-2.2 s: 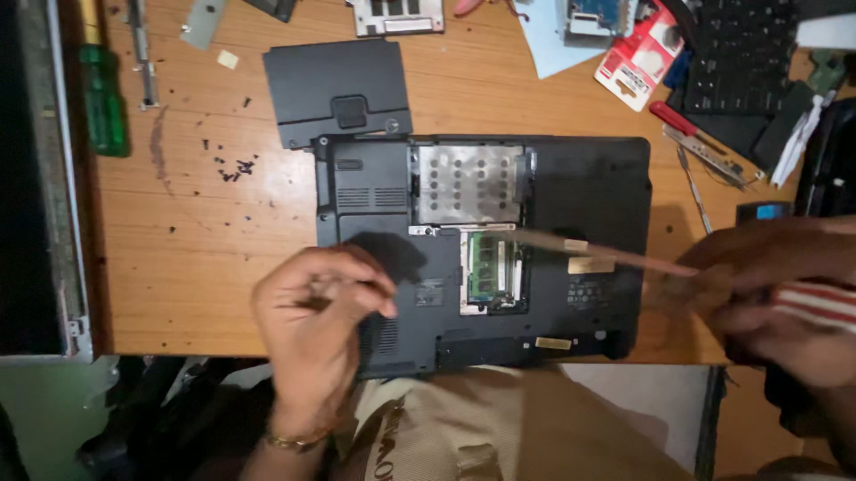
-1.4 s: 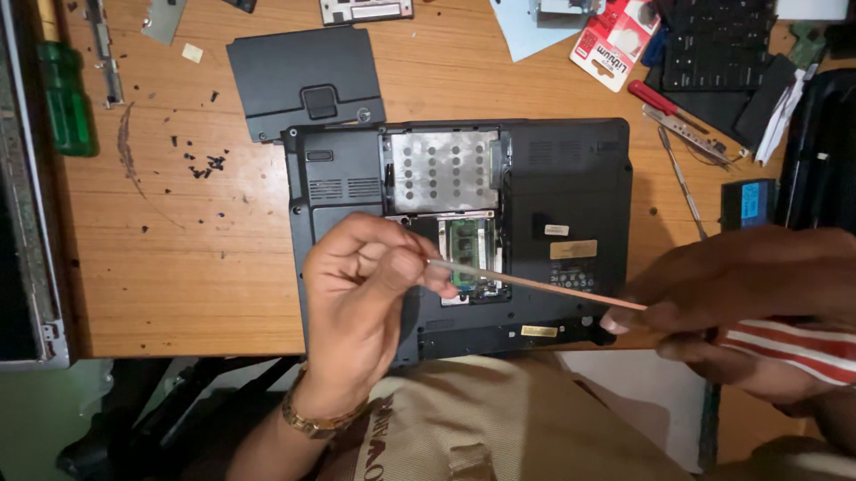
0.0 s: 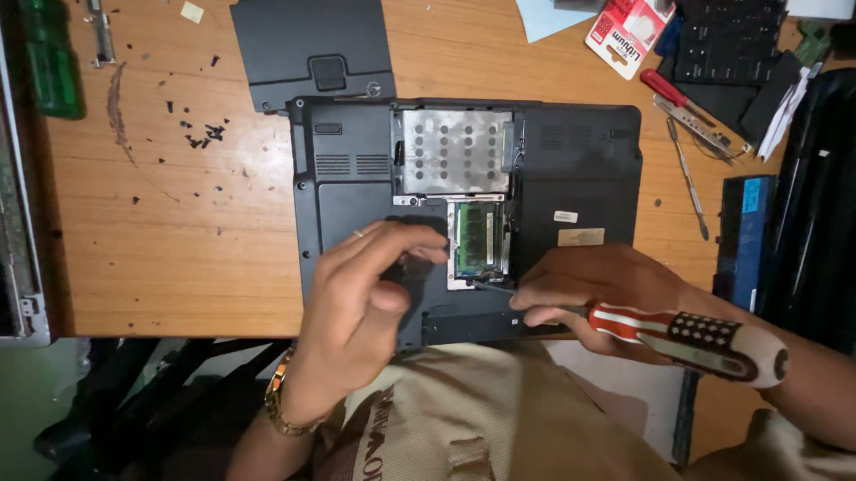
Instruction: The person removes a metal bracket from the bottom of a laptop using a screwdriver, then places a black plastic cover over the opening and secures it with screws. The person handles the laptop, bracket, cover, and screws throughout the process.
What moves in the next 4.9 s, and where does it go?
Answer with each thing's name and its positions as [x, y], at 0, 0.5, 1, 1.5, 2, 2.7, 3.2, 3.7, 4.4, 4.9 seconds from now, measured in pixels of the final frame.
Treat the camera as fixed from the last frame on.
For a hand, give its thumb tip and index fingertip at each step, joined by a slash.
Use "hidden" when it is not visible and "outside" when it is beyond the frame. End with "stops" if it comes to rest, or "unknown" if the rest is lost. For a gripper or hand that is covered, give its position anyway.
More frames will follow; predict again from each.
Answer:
long screwdriver with stars-and-stripes handle: [622, 323] [590, 340] [680, 284] [730, 262] [715, 259] [642, 292] [598, 333] [582, 345] [567, 367] [557, 364]
left hand: [410, 281]/[434, 242] [458, 285]/[473, 272] [471, 279]/[469, 267] [476, 278]/[468, 269] [466, 279]/[471, 274] [399, 251]/[411, 221] [431, 274]/[443, 248] [464, 309]/[488, 291] [493, 324]/[495, 295] [481, 315]/[491, 299]
right hand: [554, 312]/[521, 303] [534, 317]/[508, 289] [575, 285]/[558, 277] [616, 271]/[593, 282] [599, 275]/[585, 287] [541, 285]/[527, 277] [529, 310]/[505, 290] [506, 338]/[495, 301] [480, 348]/[506, 303] [500, 347]/[512, 321]

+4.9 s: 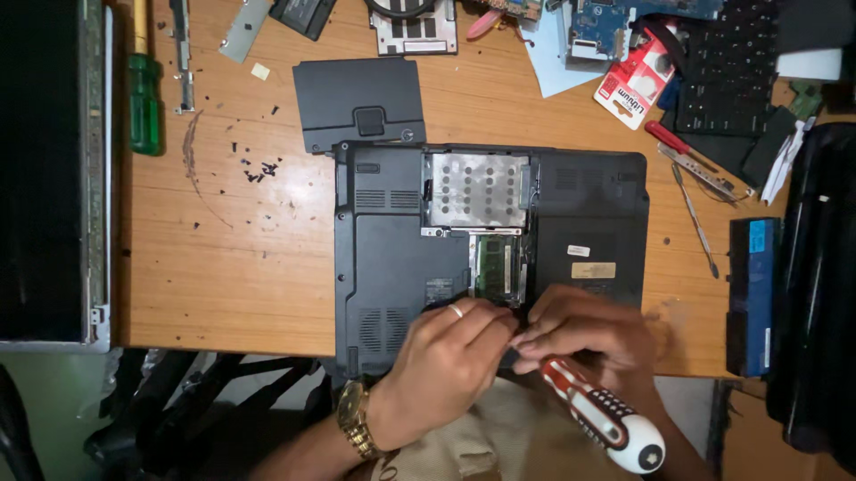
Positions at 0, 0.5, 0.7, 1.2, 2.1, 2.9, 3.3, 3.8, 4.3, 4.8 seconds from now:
long screwdriver with stars-and-stripes handle: [572, 387] [574, 367] [581, 379] [565, 400] [696, 200] [676, 187] [661, 187] [664, 187] [662, 191] [693, 181]
small black vented cover with metal lining: [415, 25] [415, 25] [415, 25] [415, 25] [415, 25] outside outside [443, 1] [479, 17] [579, 96]
left hand: [501, 341]/[511, 326] [498, 357]/[506, 339] [502, 355]/[512, 334] [496, 356]/[511, 330] [465, 13]/outside outside outside unknown
right hand: [519, 371]/[530, 346] [537, 363]/[515, 350] [535, 364]/[522, 344] [515, 379]/[512, 366] [678, 215]/[665, 214] [658, 195]/[652, 193] [647, 195]/[643, 193] [650, 196]/[648, 196] [648, 199]/[647, 196] [693, 210]/[707, 192]

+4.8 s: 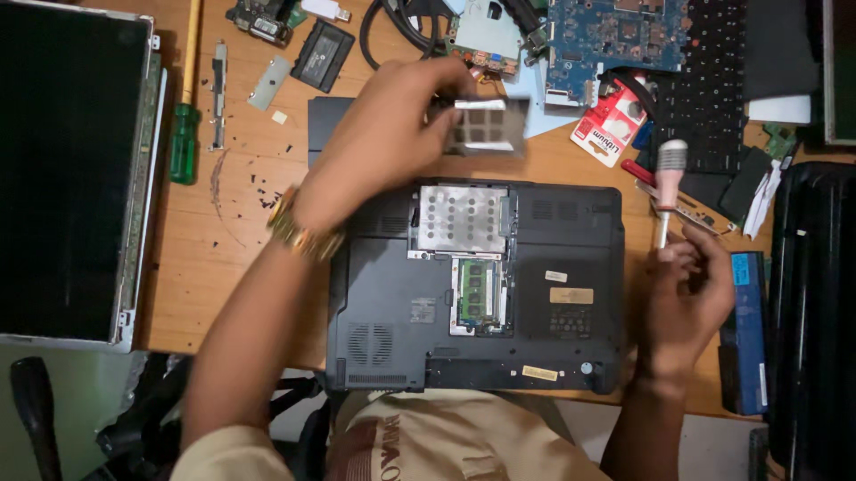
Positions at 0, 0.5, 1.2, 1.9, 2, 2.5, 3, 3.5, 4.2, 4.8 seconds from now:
long screwdriver with stars-and-stripes handle: [665, 220] [622, 248] stops
small black vented cover with metal lining: [481, 126] [458, 382] [459, 349] [417, 321] [385, 319] [463, 325] [462, 327] [460, 324] [465, 318] [470, 319]
left hand: [448, 118]/[460, 99] [413, 353]/[433, 363] [415, 347]/[422, 300] [424, 358]/[422, 324] [418, 350]/[417, 323] [468, 359]/[445, 306] [447, 348]/[448, 293] [451, 342]/[451, 284] [446, 367]/[465, 280] [456, 378]/[457, 266]
right hand: [672, 249]/[683, 233] [562, 366]/[567, 314] [501, 366]/[516, 315] [557, 340]/[568, 290] [561, 330]/[570, 287] [518, 347]/[545, 287] [515, 348]/[519, 300] [495, 357]/[513, 300] [494, 373]/[513, 316] [510, 374]/[520, 314]

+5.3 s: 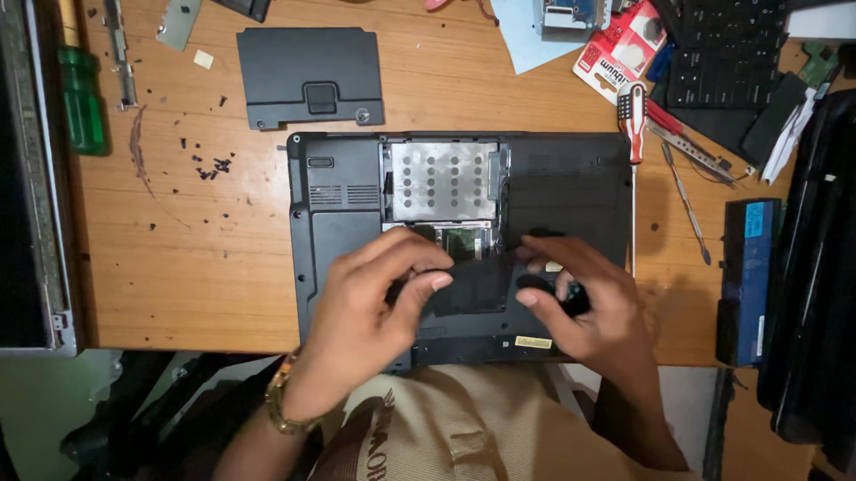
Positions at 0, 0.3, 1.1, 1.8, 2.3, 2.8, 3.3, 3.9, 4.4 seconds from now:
small black vented cover with metal lining: [471, 285] [511, 272] [506, 265] [477, 268] [467, 267] [474, 272] [481, 274] [470, 277] [472, 277]
left hand: [441, 275]/[441, 250] [459, 303]/[446, 250] [417, 283]/[413, 235] [445, 313]/[435, 232] [450, 331]/[444, 233] [442, 316]/[452, 242] [452, 305]/[458, 244] [448, 325]/[447, 247] [452, 320]/[436, 225]
right hand: [525, 293]/[536, 239] [541, 287]/[552, 267] [517, 267]/[530, 228] [479, 301]/[505, 234] [484, 294]/[500, 222] [491, 303]/[507, 232] [478, 301]/[511, 232] [486, 295]/[500, 239] [463, 317]/[493, 232]

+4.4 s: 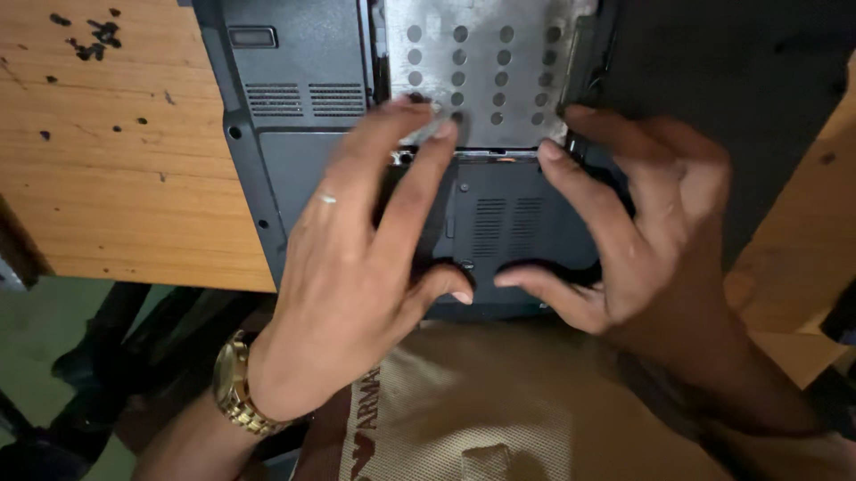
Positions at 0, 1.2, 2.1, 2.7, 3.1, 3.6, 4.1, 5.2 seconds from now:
small black vented cover with metal lining: [514, 227] [491, 207] [541, 202] [589, 222] [587, 258] [567, 227] [518, 237] [521, 224]
left hand: [479, 286]/[459, 146] [475, 292]/[469, 154] [471, 315]/[482, 165] [468, 319]/[479, 169] [461, 324]/[481, 181] [461, 327]/[476, 178] [466, 324]/[469, 168] [485, 271]/[483, 153]
right hand: [494, 278]/[556, 152] [444, 252]/[479, 122] [513, 252]/[547, 126] [616, 221]/[605, 196] [622, 240]/[623, 233] [591, 224]/[578, 173] [526, 224]/[507, 160] [545, 291]/[565, 158]

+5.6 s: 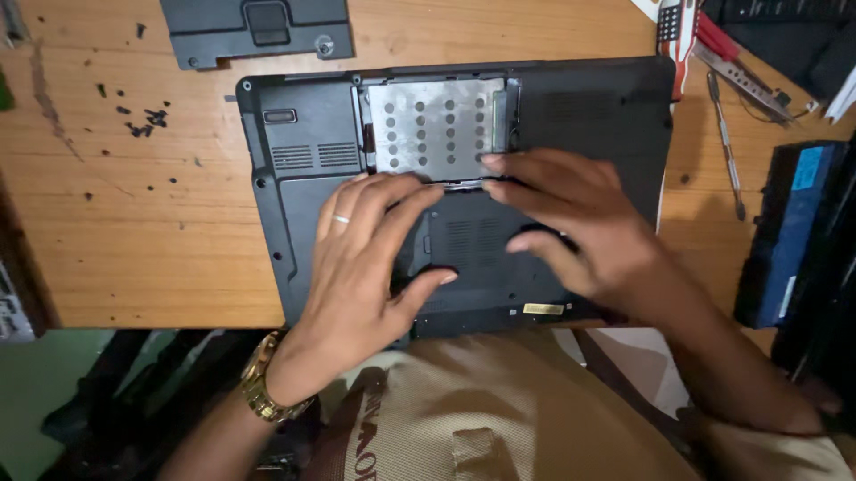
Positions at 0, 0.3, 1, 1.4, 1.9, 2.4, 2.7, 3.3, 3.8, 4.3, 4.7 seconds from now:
small black vented cover with metal lining: [469, 242] [471, 238] [471, 225] [473, 238] [479, 234] [489, 241] [485, 229] [472, 227] [486, 235] [484, 262] [475, 265]
left hand: [447, 275]/[432, 186] [450, 271]/[432, 188] [453, 251]/[432, 175] [451, 251]/[439, 188] [450, 245]/[447, 181] [452, 253]/[457, 202] [450, 253]/[461, 190] [450, 251]/[451, 181] [450, 252]/[456, 194] [447, 288]/[435, 279] [440, 282]/[411, 290]
right hand: [508, 262]/[493, 191] [513, 259]/[492, 189] [502, 279]/[500, 183] [505, 284]/[508, 189] [495, 282]/[511, 191] [535, 258]/[533, 209] [538, 223]/[532, 203] [517, 215]/[524, 185] [511, 253]/[519, 181] [558, 279]/[542, 271] [531, 291]/[521, 280]

